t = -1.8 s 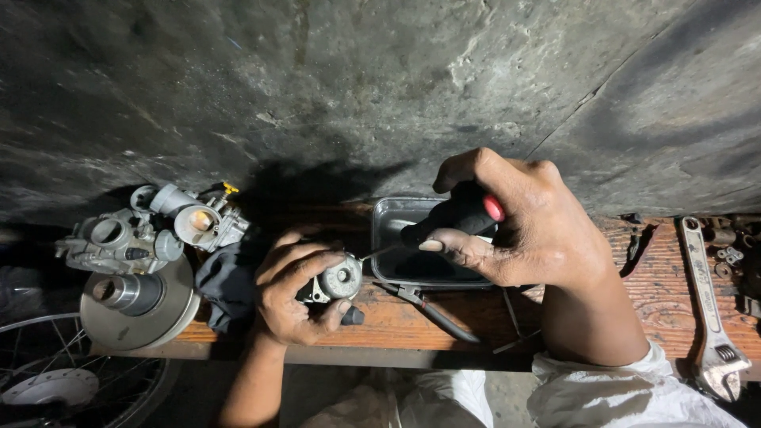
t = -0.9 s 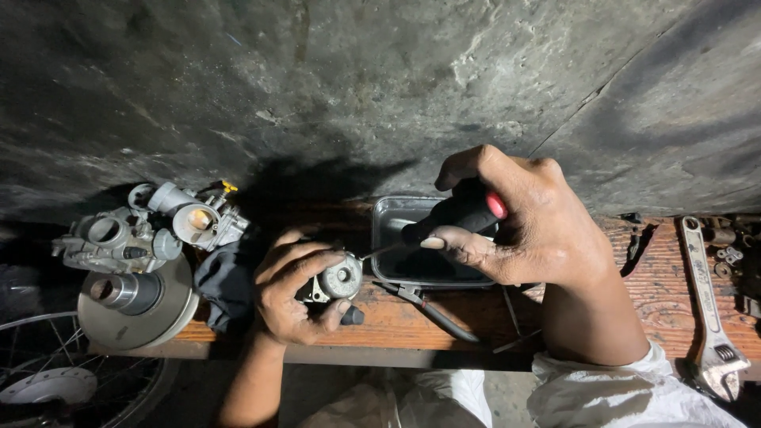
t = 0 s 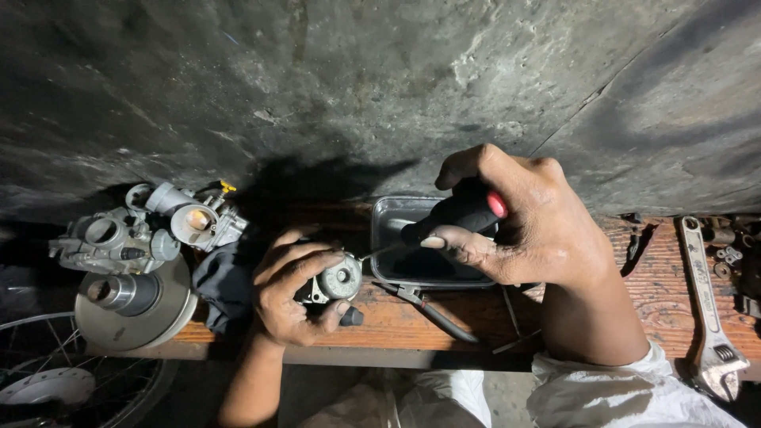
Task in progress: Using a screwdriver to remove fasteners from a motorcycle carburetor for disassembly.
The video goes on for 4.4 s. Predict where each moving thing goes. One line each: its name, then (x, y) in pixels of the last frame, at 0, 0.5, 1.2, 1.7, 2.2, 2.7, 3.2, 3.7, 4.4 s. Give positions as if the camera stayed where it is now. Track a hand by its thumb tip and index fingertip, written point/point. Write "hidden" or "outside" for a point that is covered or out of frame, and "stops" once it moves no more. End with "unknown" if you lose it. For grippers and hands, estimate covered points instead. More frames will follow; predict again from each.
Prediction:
right hand: (441, 235)/(452, 186) (442, 234)/(450, 188) (444, 235)/(454, 188) (444, 230)/(456, 183) (437, 234)/(453, 185) (446, 250)/(448, 197) (453, 261)/(447, 198) (444, 251)/(448, 183) (475, 254)/(450, 208)

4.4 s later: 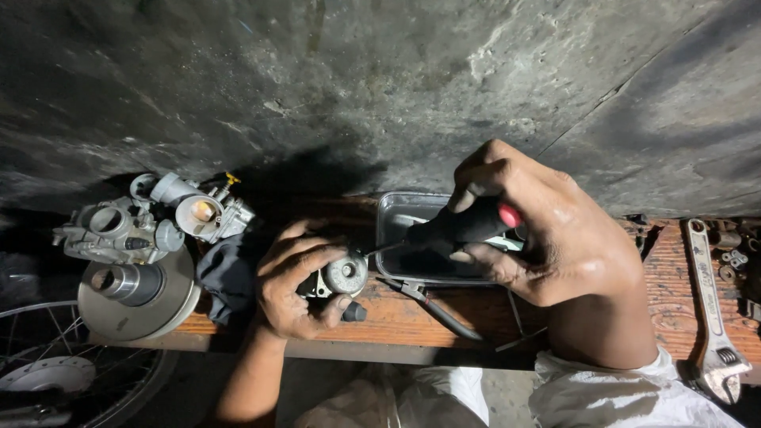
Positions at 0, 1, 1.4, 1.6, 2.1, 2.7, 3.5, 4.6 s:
black and red screwdriver: (457, 225) (460, 229) (456, 222) (460, 220) (460, 223) (463, 232) (462, 219) (483, 212)
right hand: (485, 251)/(462, 203) (486, 255)/(471, 207) (465, 246)/(467, 189) (461, 238)/(469, 199) (467, 242)/(471, 187) (493, 270)/(473, 203) (469, 242)/(475, 200) (495, 225)/(521, 178)

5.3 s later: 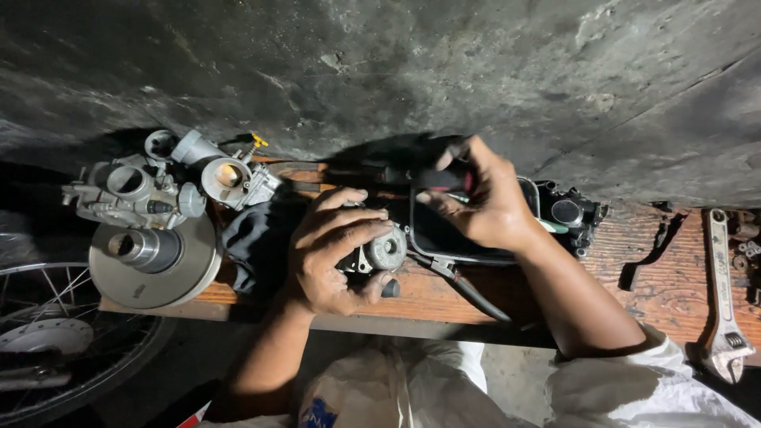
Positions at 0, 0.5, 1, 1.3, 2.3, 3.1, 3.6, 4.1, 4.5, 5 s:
black and red screwdriver: (426, 180) (406, 169) stops
small metal screw: (407, 228) (407, 228) (405, 232) (404, 228) (405, 227) (403, 229) (405, 230) (462, 250) hidden hidden
right hand: (429, 197)/(444, 168) (413, 193)/(417, 186) (413, 228)/(429, 221) (417, 234)/(428, 228) (414, 231)/(414, 226) (416, 232)/(414, 227) (417, 237)/(420, 230) (467, 251)/(480, 249) (465, 282)/(476, 278) (456, 281)/(454, 266)

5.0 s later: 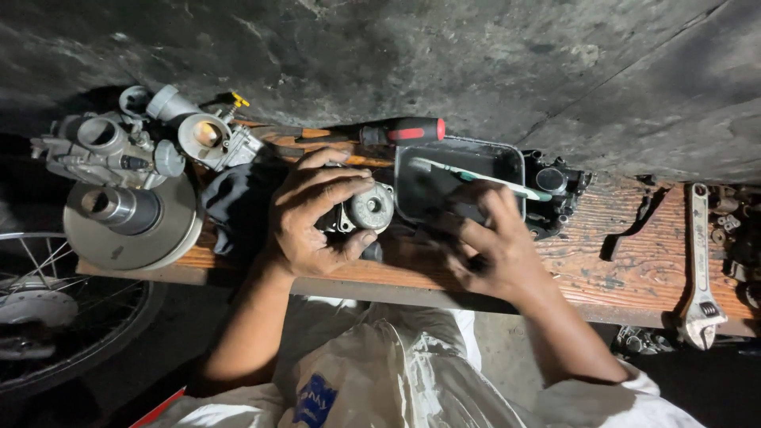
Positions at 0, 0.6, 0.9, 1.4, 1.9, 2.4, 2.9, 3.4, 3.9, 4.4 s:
round silver carburetor cap: (371, 207) (405, 215) (415, 205) (465, 169) (482, 149) (472, 156) stops
long coil spring: hidden (367, 211) (367, 211) (395, 212) (388, 210) (381, 209) (394, 210) (442, 192) (426, 165) (387, 155)
left hand: (378, 234)/(373, 186) (384, 234)/(378, 187) (381, 227)/(377, 192) (379, 211)/(379, 195) (374, 214)/(376, 198) (373, 216)/(373, 197) (378, 218)/(372, 190) (384, 243)/(349, 162) (387, 262)/(346, 179) (372, 257)/(319, 180)
right hand: (443, 249)/(441, 233) (416, 234)/(399, 198) (410, 221)/(404, 185) (458, 168)/(458, 149) (480, 145)/(490, 137) (473, 152)/(484, 130) (423, 222)/(419, 203) (496, 205)/(492, 184) (453, 193)/(461, 182) (409, 210)/(409, 193)

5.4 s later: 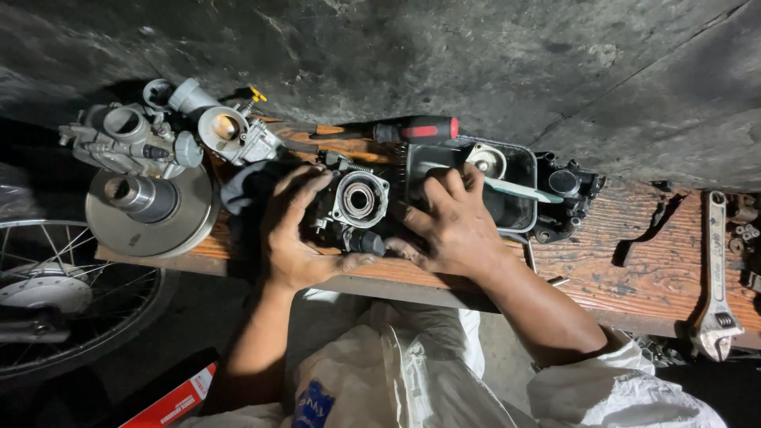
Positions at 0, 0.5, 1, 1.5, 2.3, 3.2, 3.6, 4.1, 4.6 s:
black carburetor body: (350, 210) (349, 212) (345, 214) (348, 215) (350, 217) (348, 222) (354, 220) (354, 224) (360, 230)
carburetor slide with diaphragm and needle: (359, 199) (359, 199) (363, 205) (368, 206) (372, 207) (377, 204) (401, 208) (408, 161) (416, 137)
left hand: (377, 262)/(326, 178) (378, 263)/(331, 179) (378, 261)/(339, 183) (379, 262)/(342, 185) (381, 260)/(343, 183) (384, 260)/(344, 183) (381, 263)/(342, 186) (378, 272)/(338, 192) (379, 284)/(353, 194)
right hand: (394, 241)/(407, 213) (399, 244)/(395, 205) (359, 240)/(364, 211) (359, 240)/(371, 218) (363, 236)/(375, 214) (372, 226)/(395, 212) (399, 227)/(411, 206) (416, 140)/(436, 155) (442, 125)/(448, 148)

